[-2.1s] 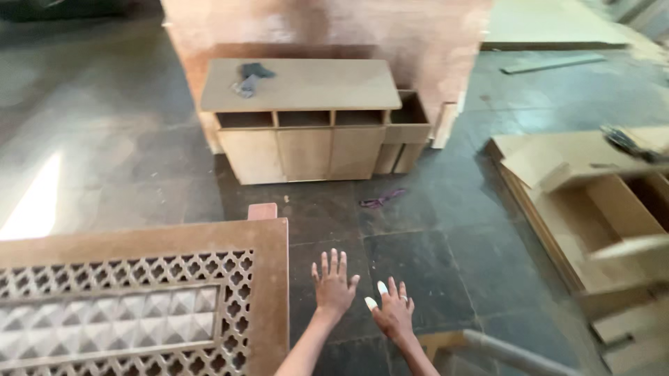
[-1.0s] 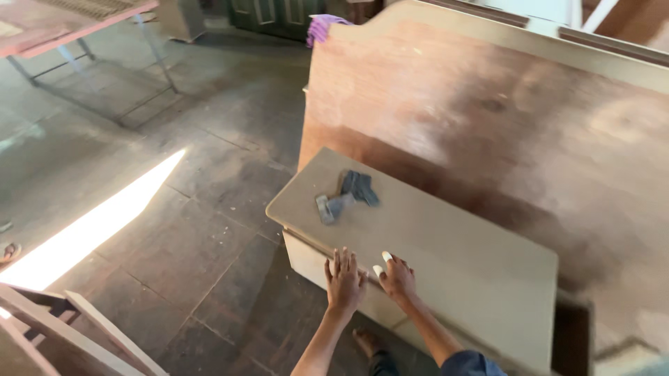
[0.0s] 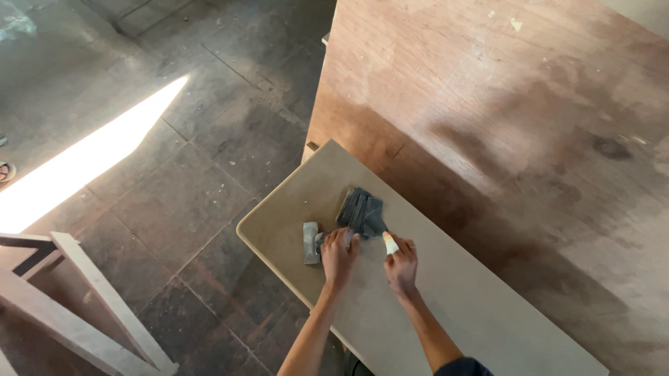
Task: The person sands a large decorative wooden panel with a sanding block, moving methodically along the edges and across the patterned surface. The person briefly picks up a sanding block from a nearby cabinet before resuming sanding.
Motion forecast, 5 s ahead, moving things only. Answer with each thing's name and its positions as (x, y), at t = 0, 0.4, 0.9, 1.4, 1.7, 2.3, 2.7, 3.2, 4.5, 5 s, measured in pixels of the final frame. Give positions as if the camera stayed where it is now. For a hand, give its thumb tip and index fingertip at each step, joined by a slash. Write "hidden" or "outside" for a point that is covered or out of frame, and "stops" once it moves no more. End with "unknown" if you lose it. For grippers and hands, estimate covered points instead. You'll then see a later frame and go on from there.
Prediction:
dark folded sandpaper piece: (374, 220) (376, 237) (290, 279) outside outside outside outside outside outside outside
left hand: (358, 236)/(348, 228) (360, 232)/(364, 236) (279, 300)/(260, 282) outside outside outside outside outside outside outside
right hand: (393, 252)/(388, 237) (390, 257)/(399, 237) (323, 274)/(317, 256) outside outside outside outside outside outside outside

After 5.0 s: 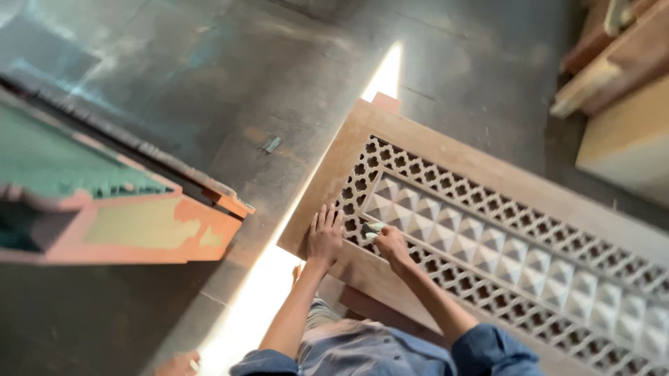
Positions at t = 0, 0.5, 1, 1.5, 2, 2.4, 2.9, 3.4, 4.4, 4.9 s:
dark folded sandpaper piece: (373, 230) (351, 231) (350, 230) (349, 228) (369, 220) (353, 223) (355, 232) (371, 237) (352, 223) (371, 238)
left hand: (343, 227)/(341, 210) (334, 212)/(335, 192) (333, 211)/(334, 190) (333, 214)/(333, 191) (332, 214)/(334, 191) (331, 211)/(333, 190) (336, 211)/(336, 189) (332, 206)/(335, 189) stops
right hand: (375, 237)/(372, 231) (354, 238)/(353, 235) (351, 232)/(351, 231) (350, 239)/(349, 233) (379, 228)/(371, 223) (363, 236)/(364, 233) (367, 236)/(372, 237) (367, 229)/(363, 229) (349, 223)/(349, 222) (371, 231)/(370, 221)

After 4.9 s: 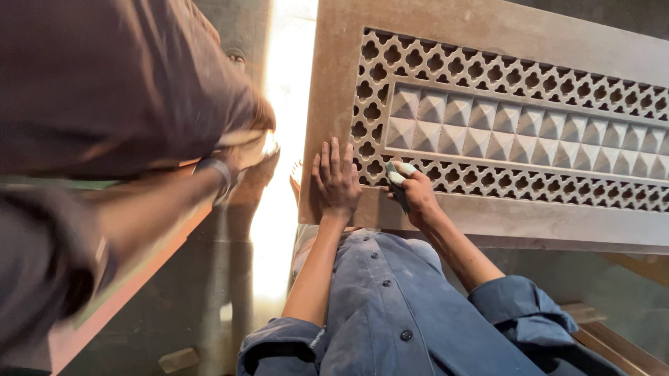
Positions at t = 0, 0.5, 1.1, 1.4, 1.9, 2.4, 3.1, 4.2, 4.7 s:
dark folded sandpaper piece: (397, 186) (376, 198) (377, 180) (372, 174) (356, 170) (356, 173) (365, 166) (388, 177) (384, 191)
left hand: (352, 167)/(347, 144) (372, 190)/(373, 191) (342, 152)/(329, 135) (342, 153)/(329, 136) (330, 148)/(323, 133) (329, 148)/(322, 133) (328, 148)/(323, 132) (327, 147)/(321, 129) (376, 199)/(366, 182)
right hand: (396, 179)/(389, 165) (379, 204)/(376, 190) (379, 169)/(373, 171) (378, 174)/(375, 179) (367, 175)/(369, 175) (369, 177)/(372, 175) (367, 156)/(369, 161) (375, 160)/(369, 163) (389, 195)/(386, 185)

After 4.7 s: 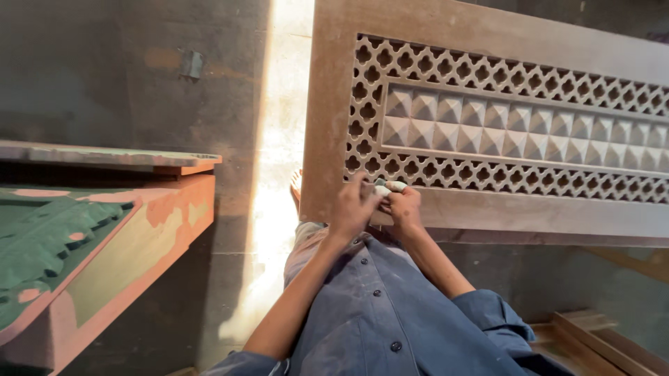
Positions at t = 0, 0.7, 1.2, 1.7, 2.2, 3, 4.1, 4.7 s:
dark folded sandpaper piece: (380, 188) (358, 164) hidden hidden hidden hidden (354, 153) (361, 156)
left hand: (373, 193)/(363, 178) (354, 160)/(349, 162) (346, 165)/(346, 163) (348, 165)/(345, 164) (367, 161)/(366, 162) (367, 163)/(365, 162) (377, 172)/(372, 170) (376, 177)/(371, 172)
right hand: (386, 193)/(383, 184) (431, 183)/(426, 178) (450, 184)/(451, 179) (415, 171)/(418, 164) stops

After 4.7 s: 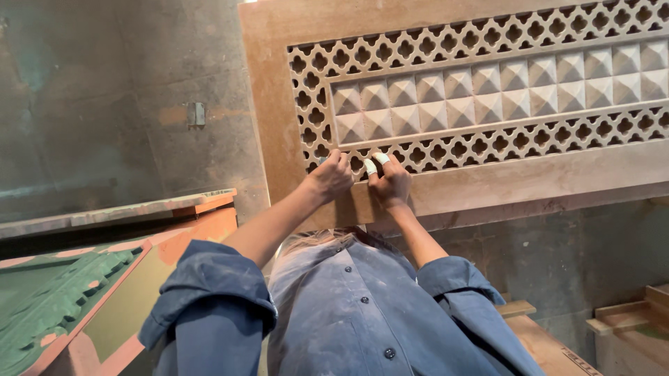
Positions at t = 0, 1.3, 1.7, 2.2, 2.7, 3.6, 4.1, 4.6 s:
dark folded sandpaper piece: (322, 161) (319, 168) (326, 180) hidden hidden (369, 169) hidden hidden
left hand: (341, 178)/(335, 174) (322, 169)/(314, 174) (328, 163)/(331, 166) (327, 157)/(329, 156) (346, 156)/(344, 154) (353, 163)/(351, 161) (341, 163)/(341, 162) (357, 167)/(356, 165)
right hand: (370, 162)/(374, 155) (370, 161)/(375, 155) (370, 163)/(374, 155) (370, 162)/(373, 156) (376, 160)/(377, 152) (382, 173)/(388, 160) stops

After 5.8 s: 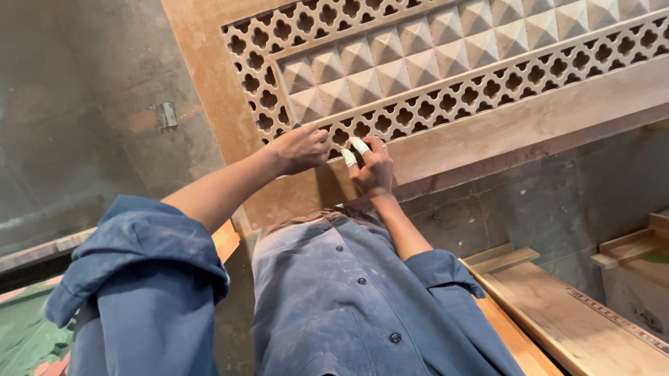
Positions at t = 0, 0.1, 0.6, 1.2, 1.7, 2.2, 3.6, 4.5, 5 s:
dark folded sandpaper piece: (297, 127) (303, 130) (305, 147) (307, 166) (297, 145) (347, 175) (354, 143) (354, 149) (347, 143)
left hand: (313, 154)/(310, 152) (315, 158)/(309, 152) (313, 135)/(310, 140) (309, 139)/(309, 144) (297, 145)/(294, 151) (343, 161)/(341, 162) unknown
right hand: (347, 153)/(352, 141) (348, 152)/(353, 141) (349, 153)/(353, 141) (348, 153)/(353, 141) (346, 153)/(352, 141) (352, 164)/(351, 149) (362, 163)/(358, 159) (364, 153)/(367, 150) (355, 150)/(351, 143)

